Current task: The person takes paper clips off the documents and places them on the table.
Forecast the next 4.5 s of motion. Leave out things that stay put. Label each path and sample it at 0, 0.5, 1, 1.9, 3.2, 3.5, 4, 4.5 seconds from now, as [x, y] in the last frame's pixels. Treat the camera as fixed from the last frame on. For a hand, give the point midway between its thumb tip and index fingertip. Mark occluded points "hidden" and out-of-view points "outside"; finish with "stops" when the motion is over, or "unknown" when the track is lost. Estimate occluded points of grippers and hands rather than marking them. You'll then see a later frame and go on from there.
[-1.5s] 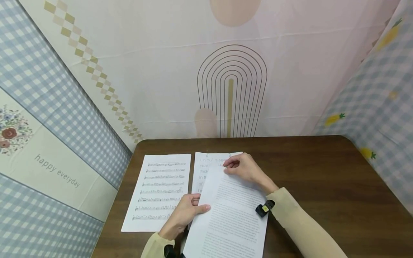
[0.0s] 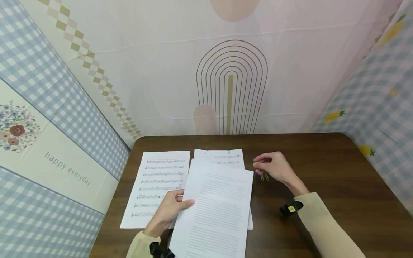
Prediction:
small-print document: [214, 211] [196, 209] [175, 197] [159, 187] stops
green paper clip: [254, 163] [267, 168] [271, 172] [270, 175] stops
left hand: [196, 198] [179, 193] [159, 184] [141, 177] [141, 176] [141, 177] [140, 177] [170, 177]
right hand: [255, 164] [268, 169] [272, 173] stops

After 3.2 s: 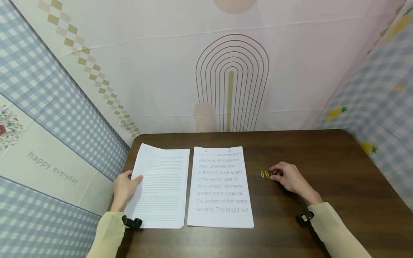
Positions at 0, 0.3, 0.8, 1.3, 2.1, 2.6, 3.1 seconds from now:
left hand: [141, 175] [140, 175] [139, 175] [169, 176] [200, 183] [198, 181] [195, 179]
right hand: [271, 175] [271, 174] [271, 174] [270, 173] [269, 168] [250, 182] [248, 185]

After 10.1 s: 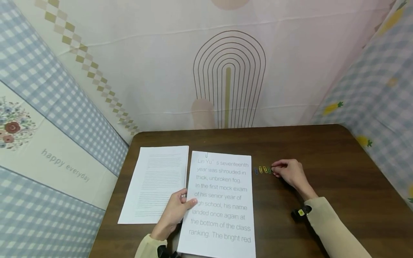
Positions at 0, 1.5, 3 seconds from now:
large-print document: [219, 202] [225, 207] [225, 208]
dark paper clip: [206, 155] [214, 160] [217, 160]
left hand: [199, 195] [204, 200] [205, 201]
right hand: [273, 167] [229, 157] [218, 161]

